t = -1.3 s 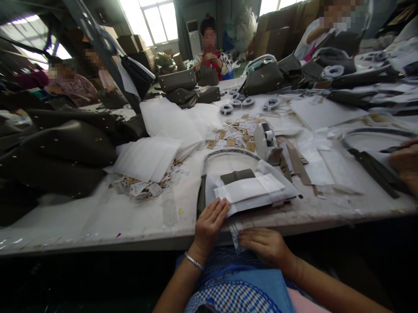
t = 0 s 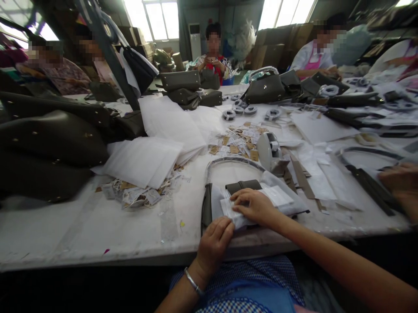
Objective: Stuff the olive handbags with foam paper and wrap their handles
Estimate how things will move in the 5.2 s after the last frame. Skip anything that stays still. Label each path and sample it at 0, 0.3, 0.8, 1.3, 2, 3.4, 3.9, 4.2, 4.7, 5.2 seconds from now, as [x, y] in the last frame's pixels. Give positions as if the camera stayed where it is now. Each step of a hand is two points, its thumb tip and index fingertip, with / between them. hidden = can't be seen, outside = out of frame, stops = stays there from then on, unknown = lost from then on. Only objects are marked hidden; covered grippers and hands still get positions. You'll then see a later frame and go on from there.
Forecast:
right hand: [234, 207]/[235, 210] [233, 205]/[234, 207] [287, 146]/[283, 149] [281, 143]/[281, 145] [289, 168]/[289, 172] [237, 216]/[238, 210] [241, 208]/[237, 207] [235, 207]/[234, 204] [224, 202]/[226, 198] [221, 179]/[221, 178]

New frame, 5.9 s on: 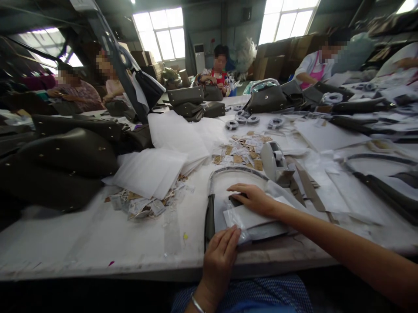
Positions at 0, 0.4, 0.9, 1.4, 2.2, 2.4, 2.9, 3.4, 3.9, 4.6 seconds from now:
left hand: [232, 244]/[239, 232] [231, 245]/[238, 234] [231, 245]/[239, 235] [232, 244]/[239, 235] [232, 244]/[239, 232] [231, 244]/[238, 232] [233, 246]/[239, 236] [235, 245]/[240, 239] [234, 244]/[239, 240] [234, 245]/[239, 242]
right hand: [234, 194]/[227, 192] [287, 157]/[285, 159] [284, 157]/[284, 160] [293, 181]/[293, 183] [240, 233]/[243, 232] [239, 230]/[239, 229] [237, 228]/[236, 225] [237, 230]/[233, 221] [231, 222]/[227, 213] [230, 226]/[216, 191]

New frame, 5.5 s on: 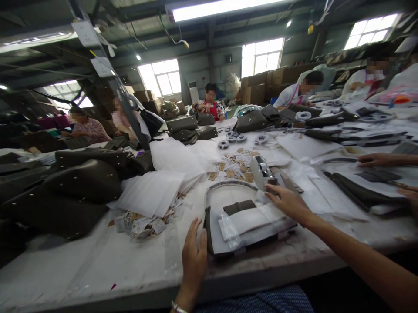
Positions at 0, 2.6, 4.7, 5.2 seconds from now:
olive handbag with wrapped handle: [244, 221] [220, 200] hidden hidden
left hand: [206, 232]/[204, 223] [184, 171]/[199, 178] unknown
right hand: [263, 194]/[261, 188] [273, 197]/[268, 199] [299, 201]/[302, 199] [307, 198]/[303, 200]

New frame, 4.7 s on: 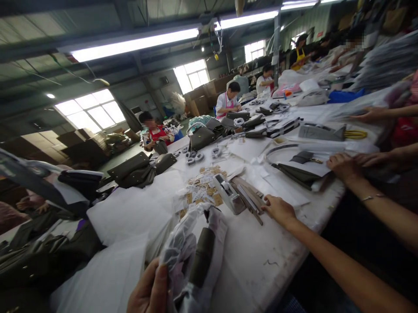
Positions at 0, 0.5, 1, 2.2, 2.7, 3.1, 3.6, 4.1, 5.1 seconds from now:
olive handbag with wrapped handle: hidden hidden [192, 266] [189, 285] [187, 286] [187, 287] [182, 282] [179, 276] [180, 283]
coiled wrapped shoulder strap: hidden hidden [176, 252] [176, 254] [177, 254] [175, 257] [180, 254] [179, 256] [184, 256]
brown and white paper band: [253, 196] [259, 196] [253, 199] [196, 256] [196, 258] [194, 263] [171, 264] [173, 263] [183, 278]
right hand: [263, 206]/[264, 203] [267, 201]/[265, 204] [257, 202]/[256, 203] [194, 262]/[194, 260] [193, 265]/[190, 260] [194, 268]/[188, 262] [181, 268]/[174, 274] [177, 271]/[172, 264] [185, 285]/[184, 276]

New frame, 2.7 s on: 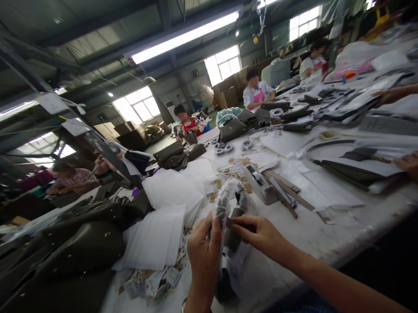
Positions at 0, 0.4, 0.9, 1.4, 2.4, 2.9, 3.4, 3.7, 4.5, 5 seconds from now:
olive handbag with wrapped handle: [230, 239] [229, 239] [227, 234] [224, 229] [225, 235] [229, 228] [232, 223] [234, 225] [228, 233] [228, 234]
coiled wrapped shoulder strap: [221, 216] [219, 217] [224, 215] [224, 216] [228, 218] [227, 216] [228, 213] [231, 211] [217, 226] [217, 227]
brown and white paper band: [234, 224] [233, 228] [219, 219] [218, 220] [227, 232] [227, 227] [223, 227] [227, 223] [218, 226] [218, 226]
left hand: [217, 220]/[219, 215] [215, 221]/[217, 214] [219, 225]/[221, 215] [221, 227]/[195, 210] [225, 234]/[226, 227] [222, 233]/[226, 227] [222, 239]/[216, 215] [228, 241]/[221, 214] [218, 226]/[211, 220] [216, 225]/[211, 219]
right hand: [233, 227]/[228, 226] [234, 230]/[227, 226] [229, 222]/[221, 227] [225, 224]/[218, 221] [230, 236]/[226, 233] [226, 232]/[226, 234] [225, 229]/[224, 245] [229, 225]/[229, 238] [261, 177]/[265, 184] [271, 192]/[272, 196]

